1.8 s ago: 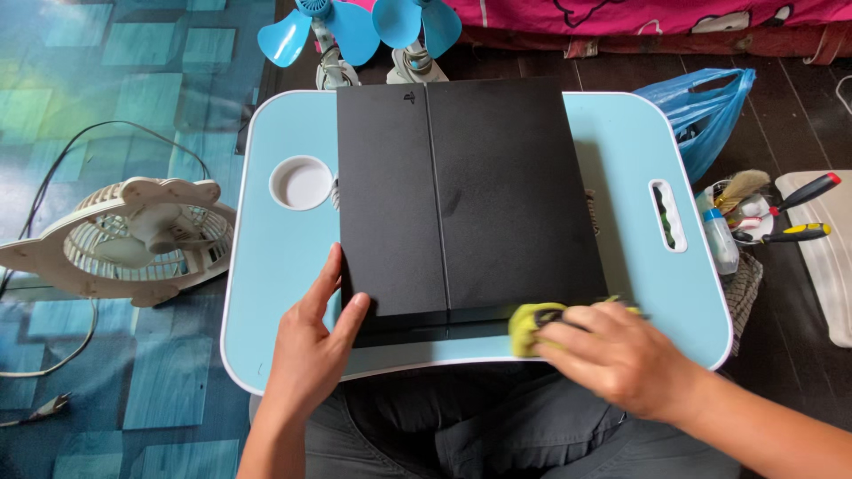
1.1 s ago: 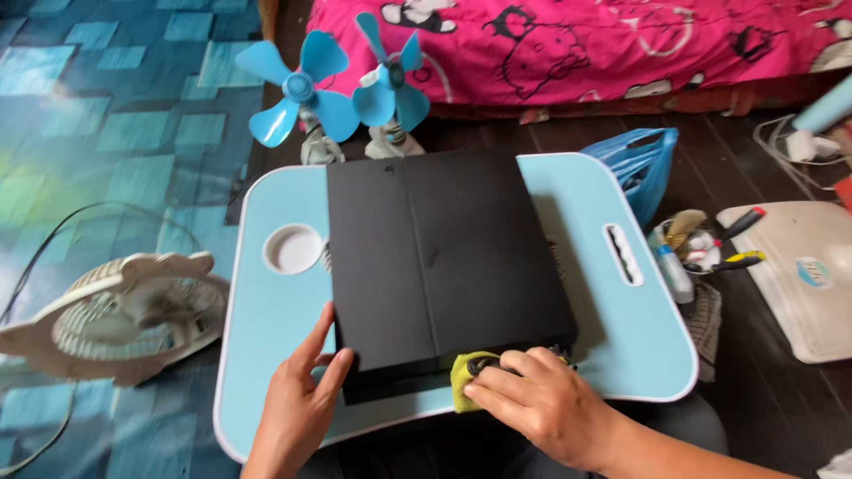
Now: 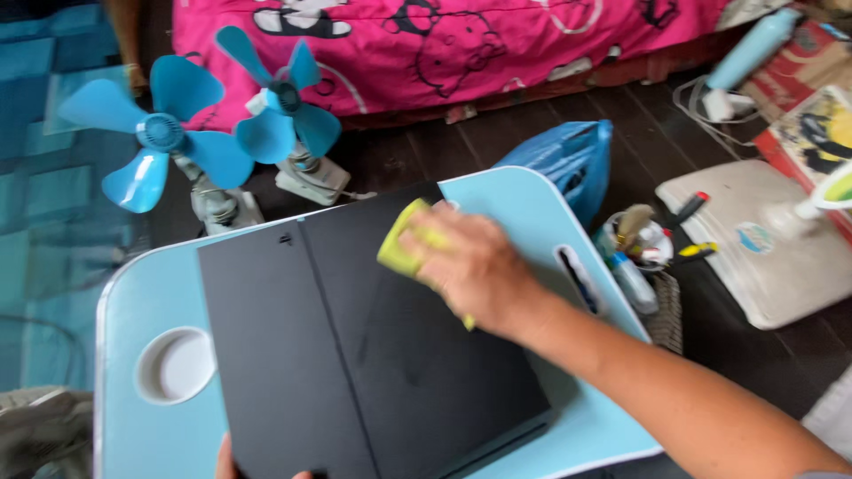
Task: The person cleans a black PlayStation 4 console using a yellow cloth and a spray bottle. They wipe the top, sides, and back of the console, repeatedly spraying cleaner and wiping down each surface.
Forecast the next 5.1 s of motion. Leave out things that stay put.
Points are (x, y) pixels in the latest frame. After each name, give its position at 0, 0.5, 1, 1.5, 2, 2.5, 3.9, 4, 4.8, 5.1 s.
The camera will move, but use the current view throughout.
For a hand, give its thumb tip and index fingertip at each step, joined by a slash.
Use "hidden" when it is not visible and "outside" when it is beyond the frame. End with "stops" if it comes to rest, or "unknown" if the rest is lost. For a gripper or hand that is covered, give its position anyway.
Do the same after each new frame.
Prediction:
yellow cloth: (413, 241) (351, 201) (236, 282) (442, 367) (472, 374) (457, 314) (215, 277) (213, 349) (401, 462) (506, 406)
left hand: (319, 449)/(264, 399) (327, 444)/(259, 401) (306, 440)/(231, 415) (283, 449)/(209, 428) (328, 418)/(275, 387) (402, 435)/(349, 388) (305, 436)/(202, 408) (220, 467)/(155, 434) outside outside
right hand: (417, 273)/(400, 244) (353, 233)/(337, 201) (265, 318)/(223, 287) (459, 415)/(436, 374) (482, 436)/(469, 395) (465, 372)/(456, 332) (223, 300)/(200, 277) (231, 381)/(204, 360) outside/(392, 474) (503, 441)/(494, 409)

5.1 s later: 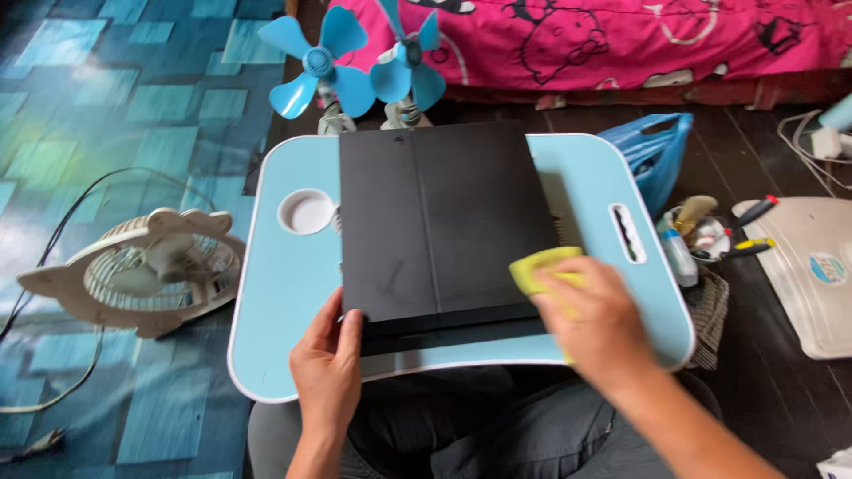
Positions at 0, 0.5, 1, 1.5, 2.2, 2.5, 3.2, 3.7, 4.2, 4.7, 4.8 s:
yellow cloth: (549, 275) (638, 304) (568, 272) (492, 186) (338, 186) (536, 154) (638, 274) (608, 256) stops
left hand: (356, 315)/(341, 288) (354, 316)/(341, 291) (356, 319)/(341, 296) (357, 328)/(334, 302) (354, 331)/(333, 307) (354, 331)/(333, 306) (343, 327)/(324, 302) (449, 359)/(450, 335) (585, 372)/(592, 352) (583, 361)/(597, 361) (584, 355)/(593, 353)
right hand: (540, 302)/(538, 276) (647, 273)/(632, 264) (549, 299)/(552, 264) (476, 212)/(473, 194) (358, 208)/(345, 190) (533, 168)/(528, 149) (628, 271)/(625, 249) (622, 247)/(620, 245) (724, 214)/(719, 216) (702, 215)/(699, 221) (714, 188)/(722, 192)

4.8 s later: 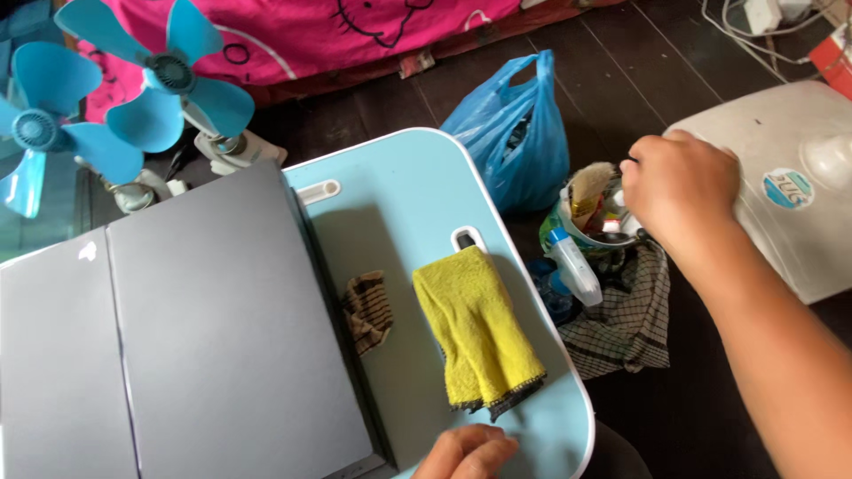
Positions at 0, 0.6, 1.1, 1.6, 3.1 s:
yellow cloth: (477, 331) (550, 412) outside outside outside
left hand: (494, 453)/(505, 449) outside/(475, 433) outside outside (495, 471)/(456, 452)
right hand: (624, 163)/(636, 162) (541, 424)/(547, 365) outside/(536, 473) outside/(554, 455) (596, 460)/(583, 416)

